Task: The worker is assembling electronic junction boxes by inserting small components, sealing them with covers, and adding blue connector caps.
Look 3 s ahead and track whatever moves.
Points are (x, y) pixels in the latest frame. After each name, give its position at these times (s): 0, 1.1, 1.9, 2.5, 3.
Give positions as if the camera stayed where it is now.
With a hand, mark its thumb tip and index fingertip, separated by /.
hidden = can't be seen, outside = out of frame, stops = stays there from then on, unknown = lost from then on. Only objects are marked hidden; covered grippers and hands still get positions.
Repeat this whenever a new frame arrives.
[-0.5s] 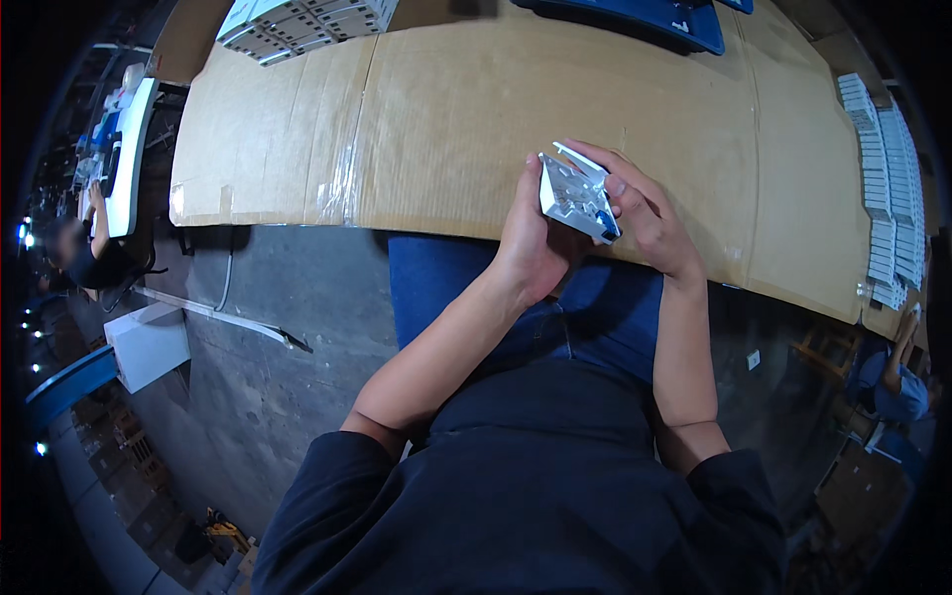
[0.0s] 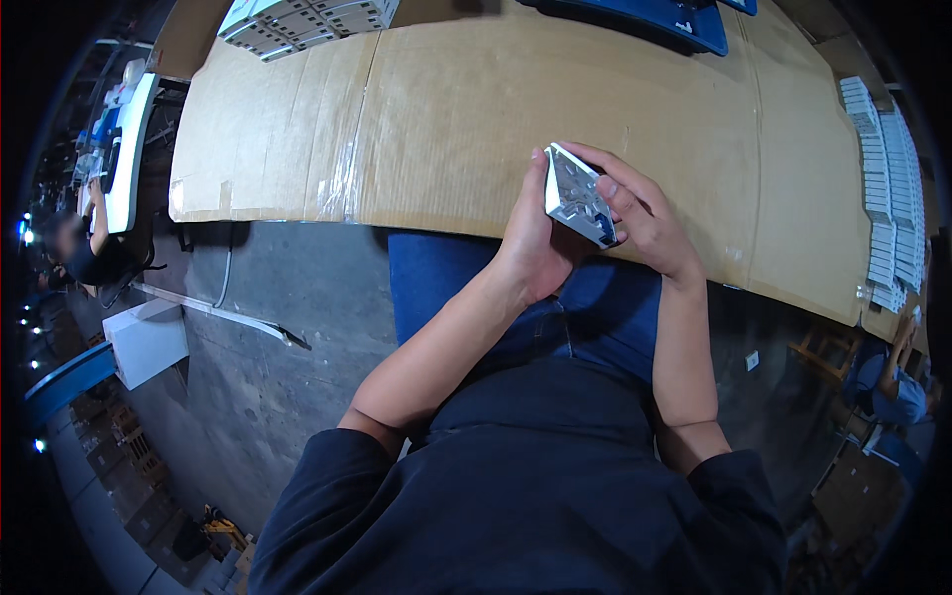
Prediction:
right hand: (598, 181)/(569, 157) (628, 160)/(590, 134) (602, 172)/(571, 152) (589, 173)/(563, 153) (589, 170)/(563, 152)

